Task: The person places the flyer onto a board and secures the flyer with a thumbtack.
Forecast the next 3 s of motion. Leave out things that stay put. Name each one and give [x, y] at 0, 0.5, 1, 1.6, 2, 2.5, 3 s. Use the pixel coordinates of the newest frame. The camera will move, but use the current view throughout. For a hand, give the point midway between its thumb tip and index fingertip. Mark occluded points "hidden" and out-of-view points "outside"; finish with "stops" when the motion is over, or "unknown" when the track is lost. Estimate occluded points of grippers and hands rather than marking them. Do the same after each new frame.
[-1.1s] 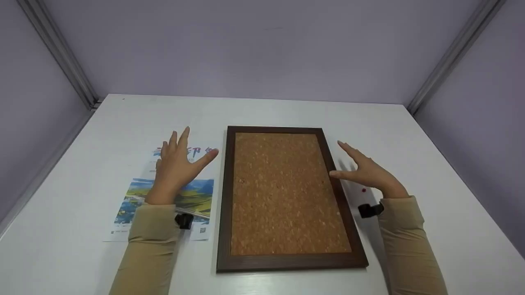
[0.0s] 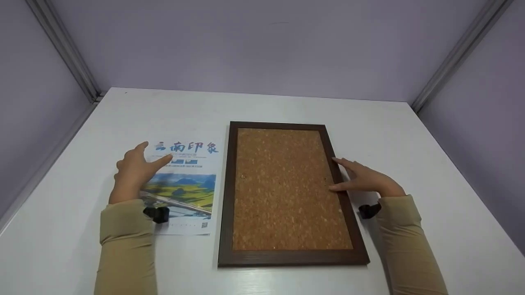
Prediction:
printed landscape travel flyer: [176, 182] [176, 182] [176, 179] [174, 172] [183, 167] stops
left hand: [161, 149] [151, 162] [141, 166] [143, 163] [154, 157] stops

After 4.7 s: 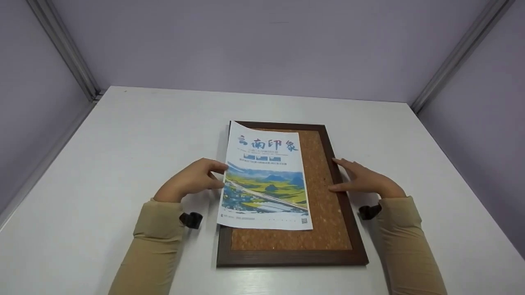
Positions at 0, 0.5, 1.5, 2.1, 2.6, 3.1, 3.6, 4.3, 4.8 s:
small red thumbtack: hidden hidden hidden hidden hidden [347, 186] [347, 186] [345, 187] [340, 176]

